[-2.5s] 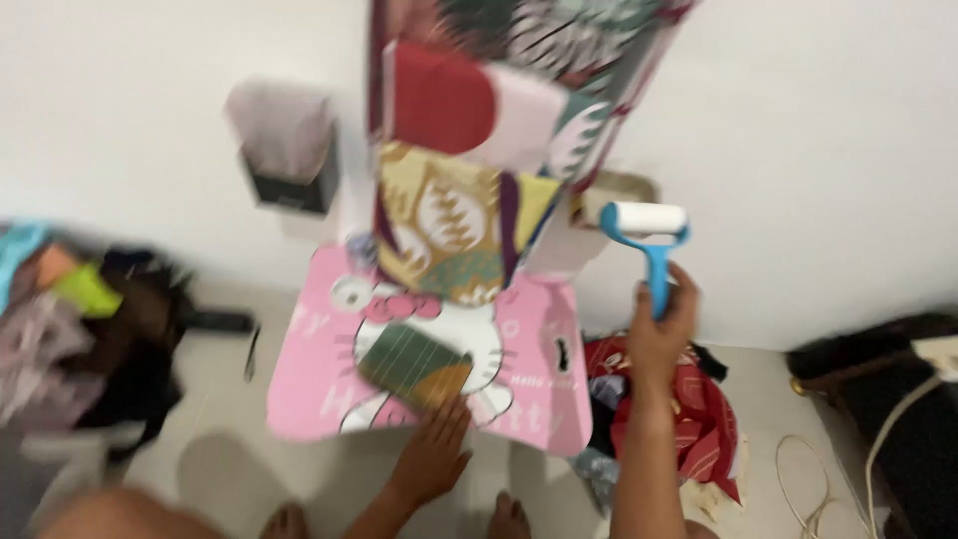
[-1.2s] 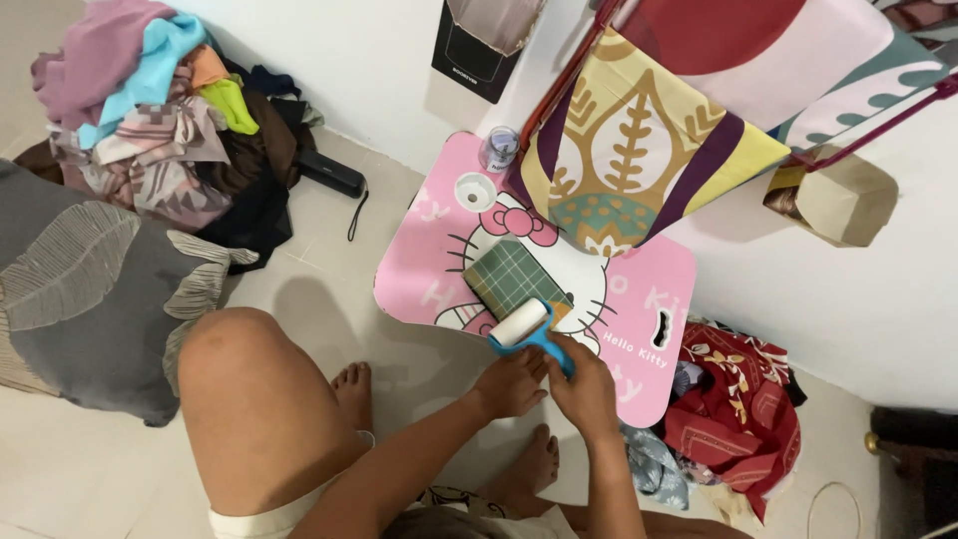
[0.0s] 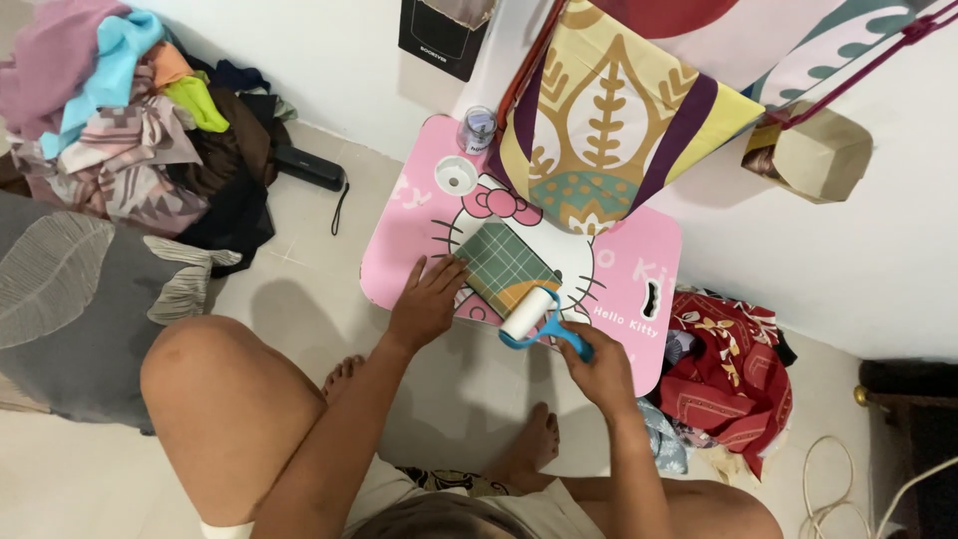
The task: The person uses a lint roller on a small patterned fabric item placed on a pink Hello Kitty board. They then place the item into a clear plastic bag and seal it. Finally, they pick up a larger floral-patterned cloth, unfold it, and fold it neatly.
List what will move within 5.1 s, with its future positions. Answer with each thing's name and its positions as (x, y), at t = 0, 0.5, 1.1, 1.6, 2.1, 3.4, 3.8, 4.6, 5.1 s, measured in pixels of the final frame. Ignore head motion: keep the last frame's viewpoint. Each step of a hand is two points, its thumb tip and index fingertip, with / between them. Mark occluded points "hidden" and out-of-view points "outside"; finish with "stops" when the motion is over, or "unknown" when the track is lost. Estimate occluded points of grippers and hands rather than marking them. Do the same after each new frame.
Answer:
blue lint roller: (545, 325) (540, 289) (501, 241) (530, 267) (547, 297) (577, 306) (504, 274) (531, 268) (572, 309)
left hand: (451, 290)/(468, 271) (491, 339)/(495, 307) (489, 339)/(495, 299) (500, 342)/(502, 305) (498, 346)/(509, 307) (474, 308)/(475, 288) (480, 328)/(480, 297) (486, 300)/(474, 270) (496, 312)/(482, 279)
right hand: (561, 347)/(560, 328) (553, 329)/(554, 298) (511, 262)/(512, 242) (529, 296)/(533, 275) (545, 326)/(553, 307) (599, 339)/(598, 314) (511, 300)/(514, 278) (550, 286)/(546, 266) (595, 331)/(592, 313)

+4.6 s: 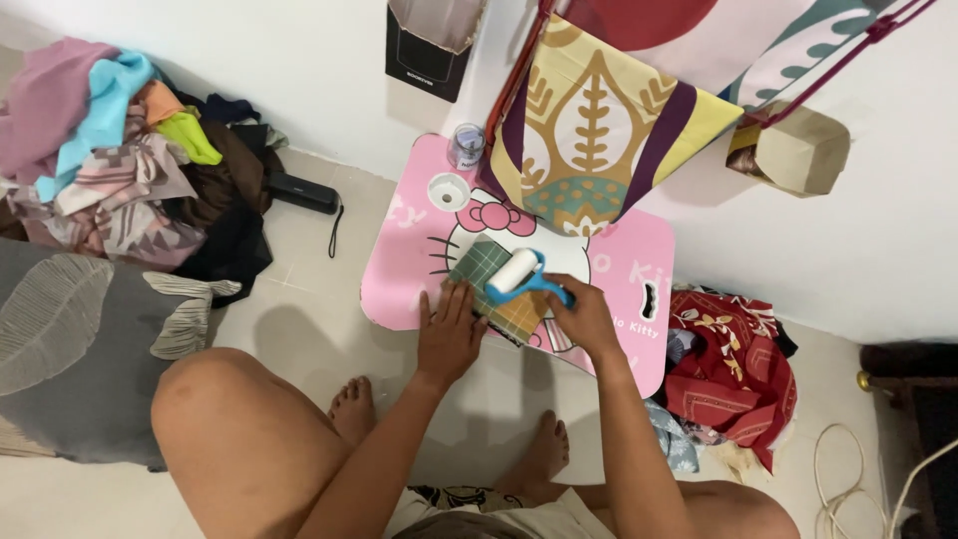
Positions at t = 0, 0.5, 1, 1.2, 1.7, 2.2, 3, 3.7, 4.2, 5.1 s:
blue lint roller: (528, 281) (571, 319) (509, 264) (500, 247) (567, 320) (465, 283) (533, 330) (521, 277) (581, 325) (494, 262)
left hand: (486, 316)/(472, 287) (497, 327)/(481, 295) (512, 364)/(510, 333) (509, 361)/(506, 331) (514, 369)/(509, 332) (515, 390)/(517, 356) (472, 310)/(466, 290) (478, 312)/(461, 287) (464, 293)/(452, 268) (468, 317)/(463, 312)
right hand: (548, 297)/(543, 279) (595, 339)/(591, 322) (526, 279)/(524, 265) (518, 260)/(516, 246) (588, 346)/(586, 326) (481, 302)/(477, 284) (557, 350)/(548, 330) (539, 293)/(535, 276) (600, 354)/(600, 333) (504, 291)/(503, 263)

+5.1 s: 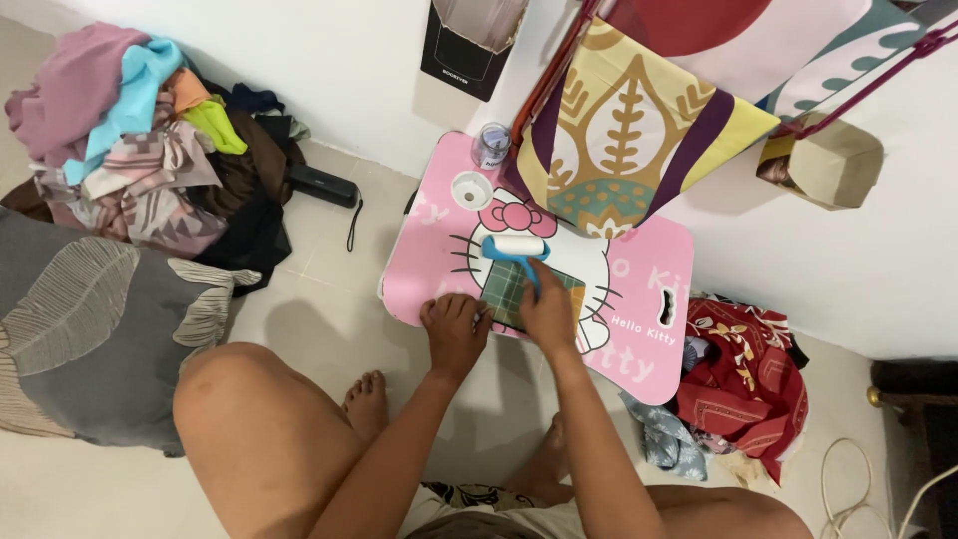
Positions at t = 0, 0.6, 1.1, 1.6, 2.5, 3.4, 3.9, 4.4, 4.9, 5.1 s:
blue lint roller: (518, 258) (589, 342) (584, 323) (560, 288) (577, 311) (608, 329) (521, 286) (559, 290) (662, 340) (826, 265)
folded green and orange plaid cloth: (521, 295) (535, 295) (535, 292) (535, 291) (539, 295) (541, 294) (541, 295) (531, 297) (556, 301) (549, 307)
left hand: (489, 311)/(485, 306) (494, 309)/(485, 306) (526, 362)/(541, 327) (518, 360)/(530, 326) (496, 324)/(503, 310) (489, 330)/(497, 309) (487, 312)/(484, 298) (488, 314)/(503, 287) (509, 329)/(502, 290) (504, 338)/(497, 297)
right hand: (527, 287)/(527, 259) (614, 370)/(607, 347) (578, 353)/(588, 331) (558, 323)/(565, 297) (603, 339)/(592, 313) (623, 362)/(624, 336) (520, 316)/(523, 293) (581, 314)/(582, 294) (674, 373)/(676, 350) (790, 319)/(815, 295)

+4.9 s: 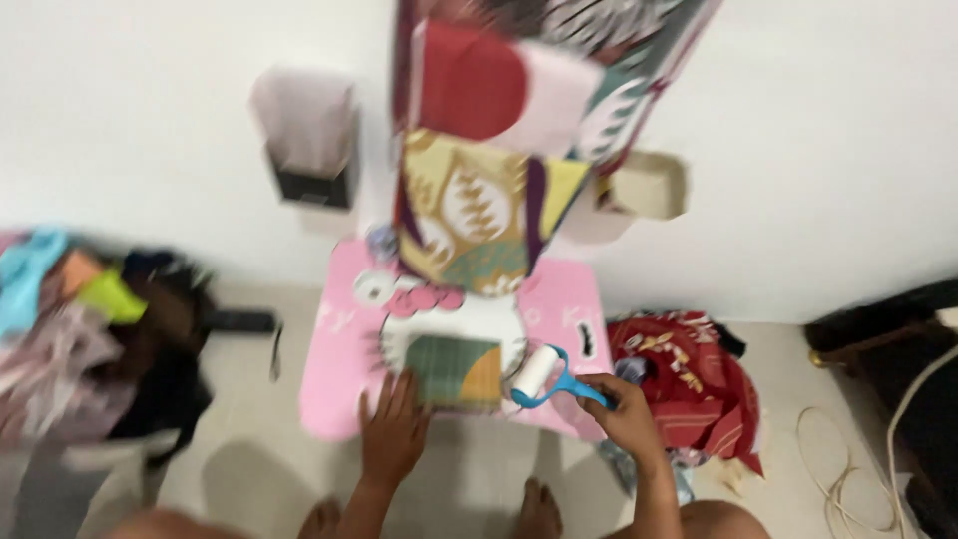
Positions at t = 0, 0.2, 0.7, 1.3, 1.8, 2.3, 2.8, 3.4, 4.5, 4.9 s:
blue lint roller: (554, 380) (636, 280) (665, 219) (643, 228) stops
clear plastic bag: hidden hidden hidden hidden hidden hidden hidden (288, 117) (296, 179) (420, 368)
left hand: (428, 411)/(411, 376) (429, 421)/(411, 383) (440, 426)/(416, 381) (436, 423)/(407, 380) (349, 348)/(350, 350) (292, 146)/(281, 134) (288, 114)/(286, 112) (265, 91)/(259, 79) (150, 133)/(168, 141) (371, 308)/(373, 307)
right hand: (584, 405)/(580, 383) (646, 329)/(658, 302) (657, 248)/(668, 235) (698, 325)/(694, 330) (610, 335)/(597, 331) (556, 330)/(553, 333) (536, 325)/(534, 328) (532, 331)/(535, 333) (517, 330)/(514, 318) (484, 370)/(463, 339)

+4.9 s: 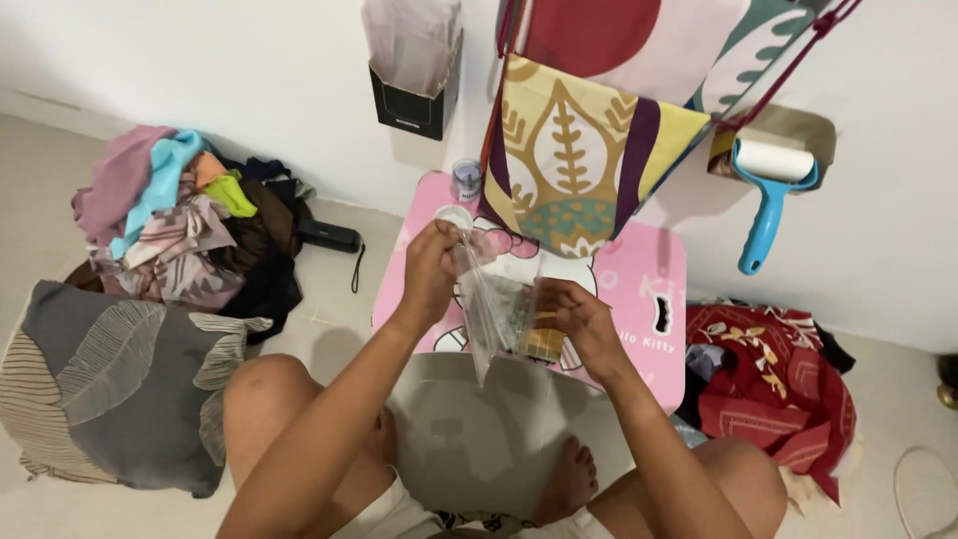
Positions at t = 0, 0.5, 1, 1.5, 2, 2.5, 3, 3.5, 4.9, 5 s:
folded green and orange plaid cloth: (524, 319) (521, 313) (526, 317) (575, 336) (559, 314) (553, 298) (537, 323) stops
clear plastic bag: (495, 299) (469, 288) (480, 293) (501, 296) (503, 303) (504, 303) (487, 298) stops
small white label card: hidden hidden hidden hidden hidden hidden hidden hidden (556, 269) (551, 295)
left hand: (459, 230)/(461, 229) (424, 236)/(423, 234) (469, 294)/(467, 291) (489, 327)/(486, 328) (489, 347)/(482, 336) (489, 354)/(479, 347) (505, 371)/(511, 314) (521, 346)/(519, 310) (520, 372)/(523, 317) (522, 373)/(521, 315)
right hand: (560, 313)/(542, 281) (512, 345)/(527, 304) (530, 368)/(523, 324) (581, 384)/(573, 344) (573, 357)/(562, 321) (574, 344)/(563, 313) (563, 368)/(540, 332) (481, 201)/(478, 194) (567, 272)/(574, 252) (563, 298)/(571, 282)

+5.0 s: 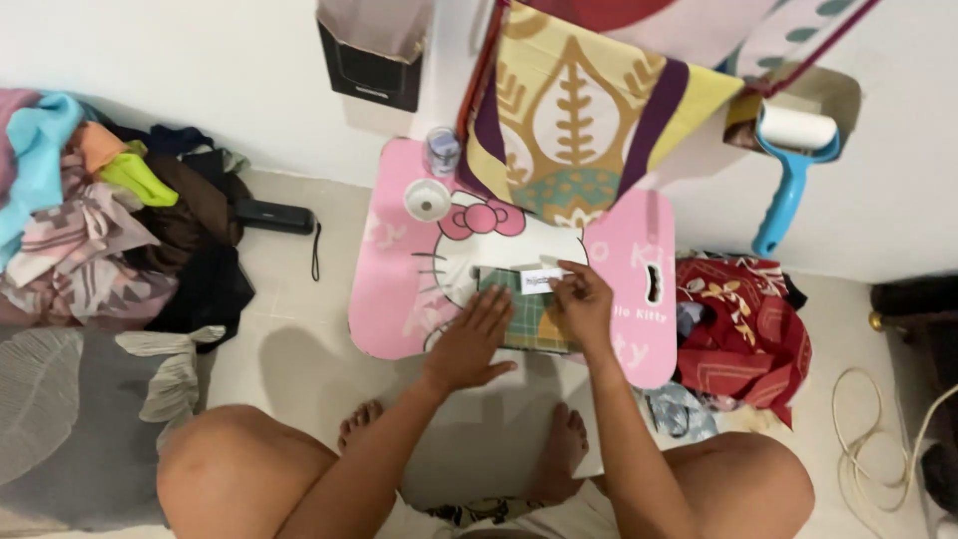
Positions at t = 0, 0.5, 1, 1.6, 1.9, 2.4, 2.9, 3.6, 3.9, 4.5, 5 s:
clear plastic bag: (463, 279) (463, 279) (463, 279) (463, 279) (463, 279) (463, 279) (463, 279) (479, 352) (483, 355) (489, 354) (480, 346)
small white label card: (540, 280) (529, 294) (531, 296) (531, 296) (531, 305) (531, 299) (531, 302) (537, 294) hidden hidden hidden
left hand: (516, 369)/(510, 306) (518, 366)/(508, 306) (520, 363)/(508, 306) (514, 352)/(516, 317) (517, 366)/(520, 321) (515, 357)/(519, 316) (508, 342)/(511, 318) (499, 307)/(505, 284) (497, 297)/(497, 286) (492, 297)/(491, 273) (501, 291)/(494, 271)
right hand: (553, 283)/(561, 265) (535, 293)/(548, 289) (541, 314)/(551, 296) (528, 365)/(535, 318) (546, 353)/(534, 324) (549, 351)/(536, 324) (556, 346)/(540, 322) (575, 328)/(571, 298) (573, 310)/(568, 292) (524, 305)/(533, 279) (531, 319)/(542, 307)

